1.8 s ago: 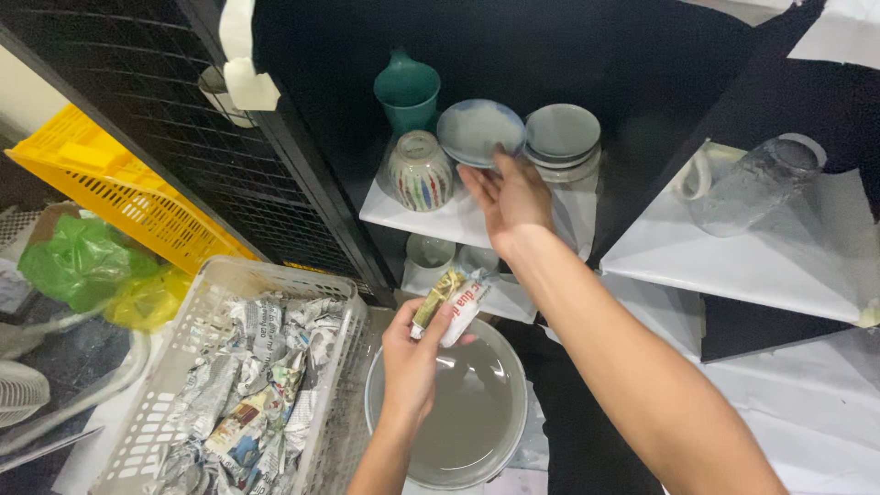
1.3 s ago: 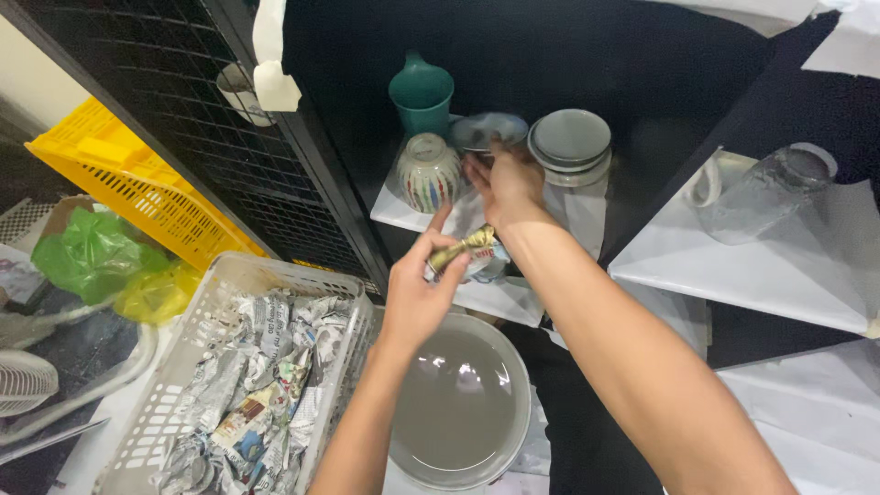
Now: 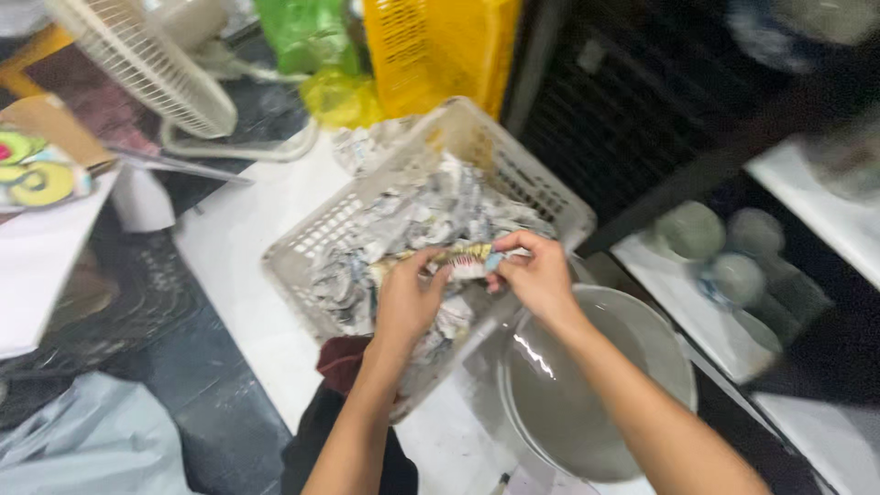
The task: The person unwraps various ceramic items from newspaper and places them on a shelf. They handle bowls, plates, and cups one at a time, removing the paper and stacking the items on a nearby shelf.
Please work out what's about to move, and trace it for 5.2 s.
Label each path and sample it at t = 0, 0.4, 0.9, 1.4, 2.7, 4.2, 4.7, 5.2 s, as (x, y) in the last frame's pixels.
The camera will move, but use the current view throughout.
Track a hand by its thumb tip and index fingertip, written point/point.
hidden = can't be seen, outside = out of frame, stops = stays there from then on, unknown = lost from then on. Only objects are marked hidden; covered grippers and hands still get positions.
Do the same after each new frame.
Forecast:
folded yellowish newspaper scrap: (461, 261) (399, 256) (330, 250) (339, 246) stops
small white saucer: hidden hidden hidden hidden hidden (517, 271) (550, 282) (575, 322)
small colorful newspaper piece: (465, 255) (465, 255) (465, 255) (465, 255) (464, 253) (518, 266) (551, 281) (630, 270)
left hand: (450, 273)/(443, 252) (334, 268)/(325, 242) (348, 255)/(343, 228) (402, 234)/(396, 216) (465, 302)/(461, 258) (502, 270)/(514, 253) (533, 280)/(551, 271) (564, 322)/(573, 300)
right hand: (491, 264)/(488, 250) (338, 263)/(329, 256) (330, 285)/(328, 273) (493, 208)/(497, 196) (469, 237)/(475, 222) (524, 281)/(536, 250) (566, 326)/(562, 309) (659, 258)/(647, 265)

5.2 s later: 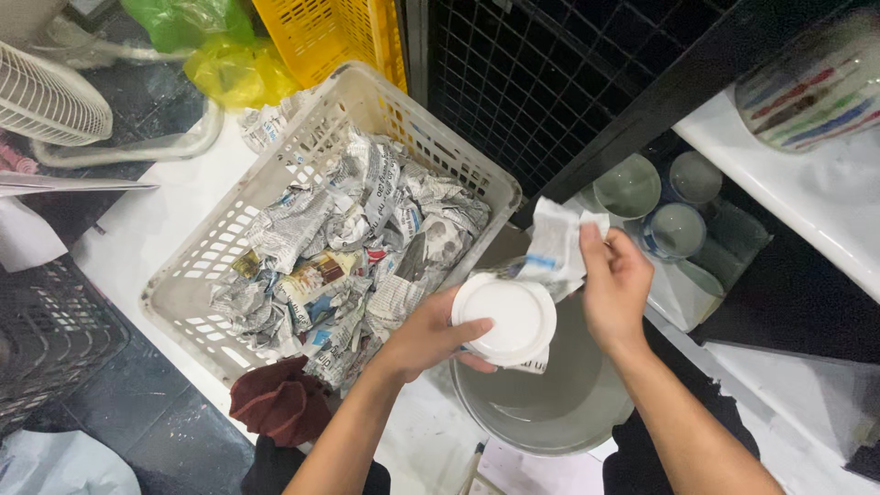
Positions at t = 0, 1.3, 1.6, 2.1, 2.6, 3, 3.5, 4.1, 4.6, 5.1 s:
small white saucer: (505, 319) (513, 279) (514, 284) (526, 286) (575, 297) (567, 294) (557, 317) (522, 339) (522, 351) (522, 366)
small colorful newspaper piece: (557, 250) (521, 242) (509, 243) (480, 269) (497, 279) (486, 279) (459, 289) (460, 221) (457, 249) (452, 313)
left hand: (492, 322)/(502, 292) (471, 346)/(456, 231) (472, 339)/(480, 293) (478, 335)/(482, 319) (481, 317)/(472, 290) (462, 326)/(458, 293) (416, 343)/(421, 306) (456, 286)/(461, 276) (457, 301)/(452, 256) (442, 330)/(460, 303)
right hand: (584, 233)/(574, 240) (538, 258)/(524, 254) (536, 258)/(525, 239) (537, 262)/(525, 237) (568, 285)/(547, 210) (554, 283)/(551, 200) (547, 309)/(535, 208) (519, 320)/(490, 268) (517, 334)/(482, 290) (517, 344)/(489, 308)

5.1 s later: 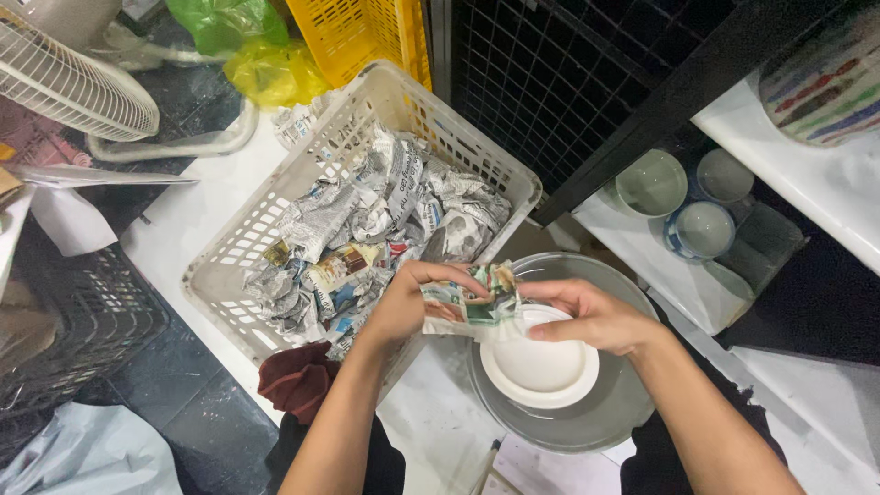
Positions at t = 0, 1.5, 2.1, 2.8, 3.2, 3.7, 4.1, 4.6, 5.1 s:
small white saucer: (539, 357) (340, 315) (704, 288) outside outside outside outside outside outside
small colorful newspaper piece: (470, 302) (292, 270) (287, 257) hidden hidden hidden hidden (288, 272) (288, 272)
left hand: (460, 319)/(478, 293) (298, 294)/(290, 279) (313, 268)/(273, 233) outside outside outside outside outside (492, 282)/(493, 277)
right hand: (534, 335)/(507, 301) (382, 323)/(376, 278) (689, 382)/(735, 251) outside outside outside outside outside (594, 259)/(596, 243)

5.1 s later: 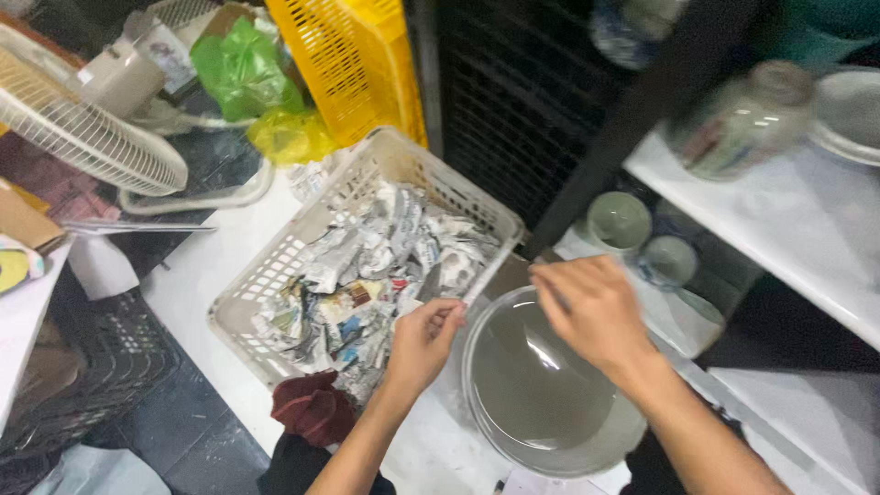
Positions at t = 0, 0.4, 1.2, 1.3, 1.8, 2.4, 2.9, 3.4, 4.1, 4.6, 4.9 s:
large newspaper sheet: (389, 228) (389, 228) (389, 228) (389, 228) (389, 228) (389, 228) (389, 228) (372, 235) (403, 253) (438, 249) (446, 262)
left hand: (461, 310)/(464, 305) (387, 287)/(381, 269) (351, 295)/(344, 275) (342, 302)/(337, 277) (313, 307)/(320, 294) (303, 312)/(294, 288) (302, 306)/(298, 291) (318, 303)/(315, 297) (313, 285)/(305, 290) (346, 295)/(341, 289) (339, 276)/(337, 257)
right hand: (541, 287)/(541, 274) (411, 294)/(414, 265) (437, 239)/(439, 222) (437, 242)/(436, 221) (432, 248)/(437, 236) (325, 348)/(308, 299) (329, 332)/(297, 294) (379, 260)/(365, 254) (424, 307)/(406, 289) (466, 313)/(441, 291) (477, 329)/(456, 307)

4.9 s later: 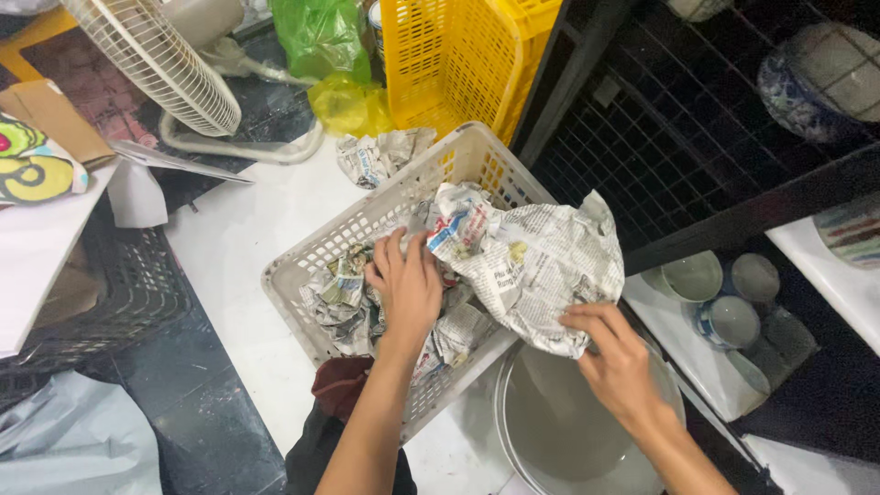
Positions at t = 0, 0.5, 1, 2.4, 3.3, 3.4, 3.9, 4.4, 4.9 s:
large newspaper sheet: (536, 268) (529, 308) (537, 348) (572, 440) (563, 335) (557, 327) (564, 295) (570, 289) (562, 285)
left hand: (428, 259)/(424, 239) (502, 315)/(496, 285) (505, 360)/(503, 319) (555, 408)/(561, 390) (551, 357)/(548, 320) (548, 348)/(546, 317) (581, 361)/(517, 286) (489, 301)/(504, 297) (468, 299)/(489, 285)
right hand: (578, 346)/(565, 320) (584, 383)/(568, 362) (629, 344)/(624, 292) (600, 382)/(589, 357) (735, 319)/(638, 307) (643, 353)/(624, 326) (619, 345)/(612, 326) (633, 341)/(627, 319) (635, 337)/(628, 313)

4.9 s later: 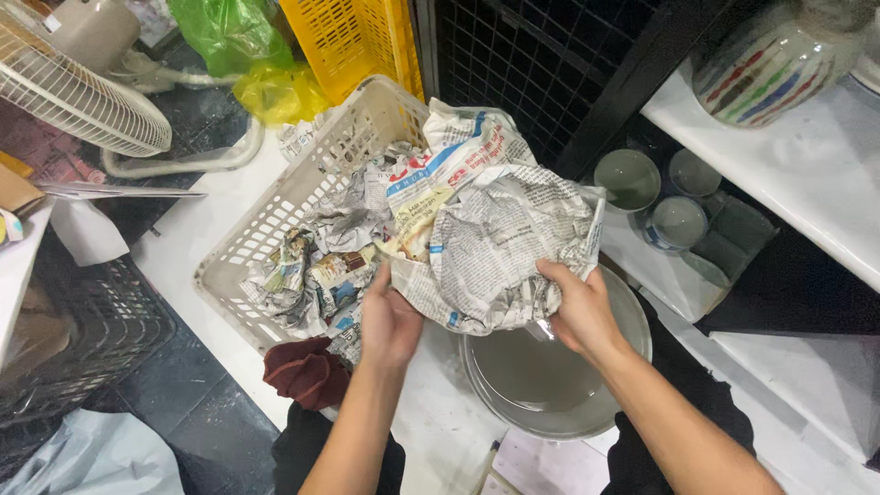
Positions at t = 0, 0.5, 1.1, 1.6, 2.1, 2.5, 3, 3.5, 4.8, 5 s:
large newspaper sheet: (495, 231) (477, 362) (537, 411) (516, 362) (518, 330) (471, 274) (495, 300) (490, 307) (552, 351) (471, 268)
left hand: (380, 261)/(405, 245) (367, 231)/(455, 257) (486, 391)/(500, 349) (454, 345)/(472, 303) (445, 326)/(450, 297) (417, 283)/(429, 266) (454, 343)/(435, 267) (370, 277)/(453, 301) (409, 473)/(473, 399) (393, 321)/(425, 289)
right hand: (543, 263)/(540, 242) (547, 323)/(533, 305) (533, 350)/(516, 307) (532, 300)/(531, 285) (599, 243)/(562, 256) (676, 315)/(597, 333) (530, 291)/(517, 281) (533, 315)/(524, 293) (568, 284)/(547, 268) (553, 269)/(536, 253)

